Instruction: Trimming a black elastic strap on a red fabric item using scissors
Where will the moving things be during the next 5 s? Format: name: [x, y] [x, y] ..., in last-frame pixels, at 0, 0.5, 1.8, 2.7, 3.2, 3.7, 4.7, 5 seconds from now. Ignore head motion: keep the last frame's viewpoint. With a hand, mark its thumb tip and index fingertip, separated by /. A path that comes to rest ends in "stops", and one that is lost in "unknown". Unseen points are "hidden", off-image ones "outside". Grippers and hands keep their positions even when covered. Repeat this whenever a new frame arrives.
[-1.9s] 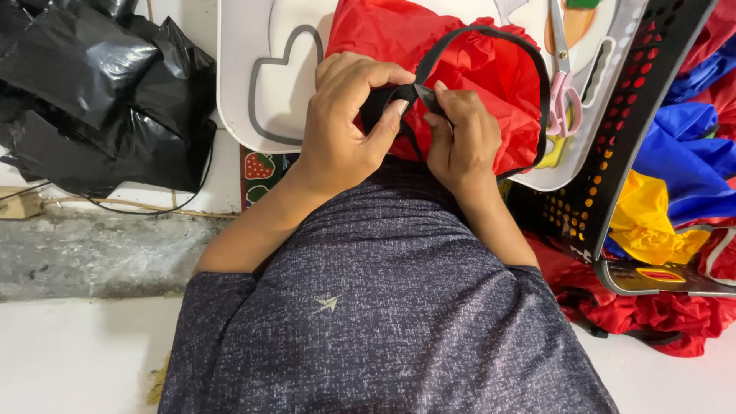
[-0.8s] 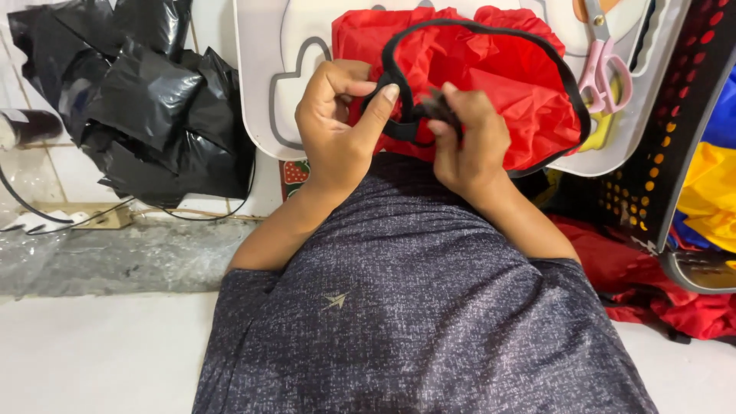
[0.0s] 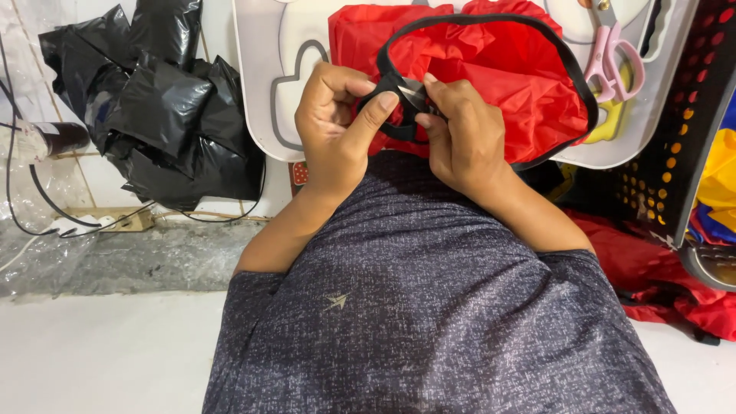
red fabric cover with black elastic strap: [462, 74] [455, 74] [446, 77] [441, 76] [436, 76] [431, 76] [436, 66] [436, 63]
small black thread snips: [421, 99] [424, 98] [421, 100] [440, 96] [421, 97] [424, 96] [465, 120] [463, 130]
left hand: [390, 100]/[367, 92] [389, 97]/[363, 94] [386, 102]/[362, 96] [379, 104]/[361, 92] [389, 110]/[376, 100] [390, 110]/[377, 99] [396, 117]/[398, 112] [428, 122]/[393, 116]
right hand: [420, 106]/[429, 80] [420, 109]/[433, 83] [420, 112]/[425, 84] [429, 106]/[440, 76] [420, 105]/[426, 76] [427, 96]/[429, 80] [432, 96]/[441, 86] [435, 96]/[449, 94]

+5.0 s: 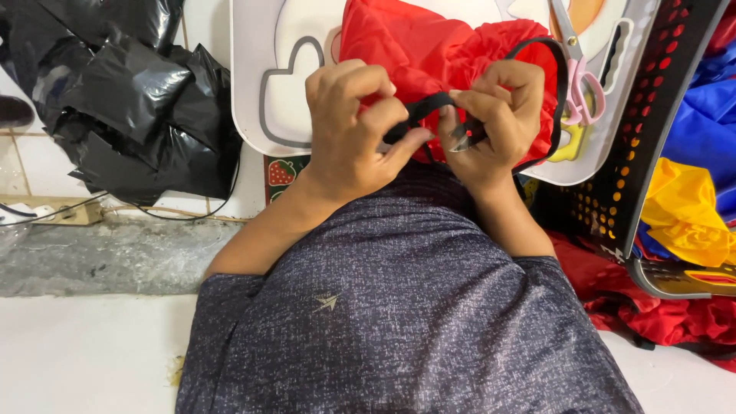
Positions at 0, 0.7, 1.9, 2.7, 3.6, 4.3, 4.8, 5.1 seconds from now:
small black thread snips: [467, 135] [507, 95] [452, 117] [425, 125] [424, 127] stops
left hand: [434, 125]/[405, 114] [402, 118]/[403, 120] [398, 114]/[390, 117] [403, 119]/[396, 120] [404, 121]/[399, 123] [402, 126]/[402, 130] stops
right hand: [442, 100]/[457, 98] [466, 100]/[471, 91] [438, 127]/[441, 94] [414, 137]/[426, 111] [417, 134]/[428, 112] [416, 149]/[425, 114] stops

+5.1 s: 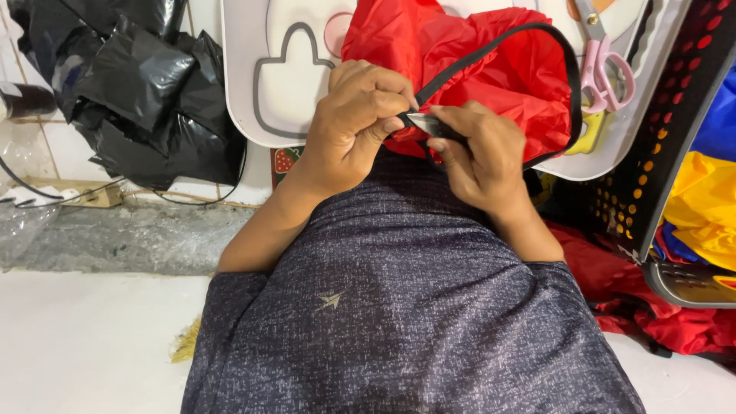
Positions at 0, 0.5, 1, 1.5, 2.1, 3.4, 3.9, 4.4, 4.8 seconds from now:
small black thread snips: [432, 125] [436, 123] [449, 126] [433, 125] [444, 125] [431, 126] [517, 129] [481, 126] [457, 140]
left hand: [409, 122]/[412, 126] [411, 121]/[408, 128] [409, 120]/[410, 126] [410, 118]/[408, 120] [408, 120]/[413, 117] [410, 123]/[405, 120] [410, 116]/[418, 114] [411, 115]/[402, 98] [431, 104]/[420, 102]
right hand: [426, 137]/[437, 111] [432, 141]/[437, 108] [437, 136]/[450, 110] [427, 133]/[438, 111] [441, 132]/[451, 108] [426, 128]/[442, 109] [488, 130]/[527, 114] [463, 109]/[481, 103] [409, 131]/[473, 81]

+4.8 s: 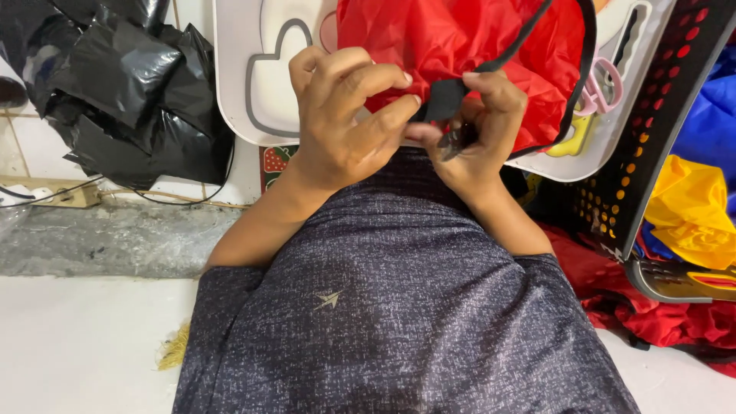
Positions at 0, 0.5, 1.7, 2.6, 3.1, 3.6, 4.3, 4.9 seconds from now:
red fabric cover with black elastic strap: [462, 55] [460, 56] [457, 64] [440, 57] [429, 49] stops
small black thread snips: [455, 138] [508, 137] [457, 141] [469, 113] [465, 106] [438, 106] [447, 112] [441, 109]
left hand: [431, 101]/[421, 98] [385, 93]/[385, 106] [430, 133]/[417, 113] [422, 90]/[408, 71] [402, 75]/[398, 66] [406, 86]/[404, 77] stops
right hand: [407, 128]/[474, 79] [491, 95]/[487, 85] [434, 111]/[449, 100] [434, 107]/[464, 71] [452, 116]/[476, 85] [433, 118]/[451, 91] [434, 120]/[458, 99] [434, 121]/[457, 99]

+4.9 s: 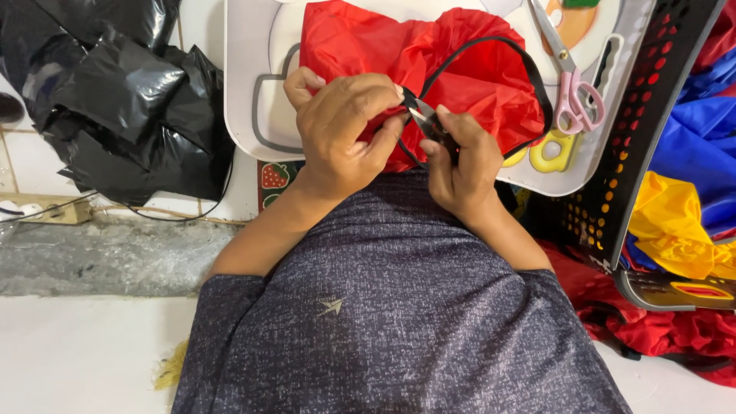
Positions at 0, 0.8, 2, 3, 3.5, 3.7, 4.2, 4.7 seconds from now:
small black thread snips: [432, 124] [432, 123] [442, 127] [435, 130] [460, 126] [444, 132] [431, 130] [462, 123]
left hand: [401, 103]/[403, 96] [410, 108]/[403, 100] [409, 101]/[416, 110] [403, 103]/[415, 116] [411, 108]/[414, 109] [413, 110]/[415, 108] [411, 107]/[414, 110] [412, 114]/[409, 105]
right hand: [426, 136]/[447, 115] [428, 130]/[445, 115] [436, 142]/[452, 115] [429, 143]/[445, 118] [450, 137]/[469, 115] [435, 145]/[452, 120] [425, 146]/[440, 122] [450, 136]/[466, 108]

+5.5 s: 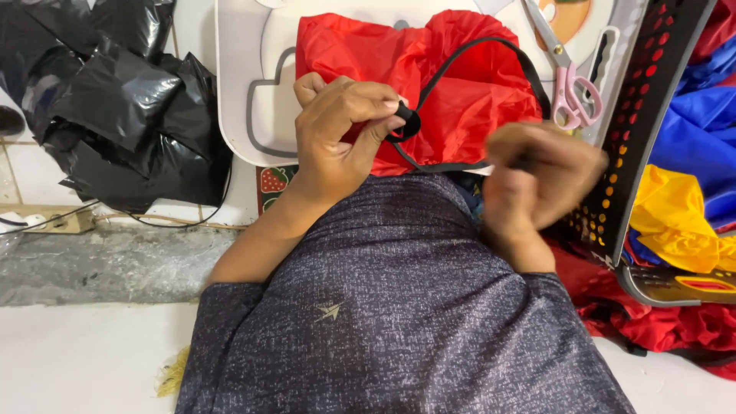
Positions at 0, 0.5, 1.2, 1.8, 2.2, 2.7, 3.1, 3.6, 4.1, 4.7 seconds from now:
small black thread snips: [523, 161] [438, 130] [451, 134] [450, 126] [451, 134] [434, 135] [434, 136] [444, 130] [462, 132] [472, 136]
left hand: [409, 114]/[397, 113] [414, 123]/[398, 110] [420, 128]/[417, 116] [416, 129]/[399, 127] [414, 129]/[399, 126] [414, 128]/[404, 126] [417, 129]/[407, 127] [420, 129]/[408, 123] [432, 137]/[419, 106] [394, 106]/[408, 104]
right hand: [510, 167]/[511, 143] [430, 144]/[443, 115] [423, 131]/[428, 120] [426, 136]/[427, 115] [439, 147]/[452, 118] [428, 151]/[436, 123] [428, 148]/[435, 126] [438, 141]/[445, 120] [426, 129]/[442, 108] [441, 117]/[454, 114]

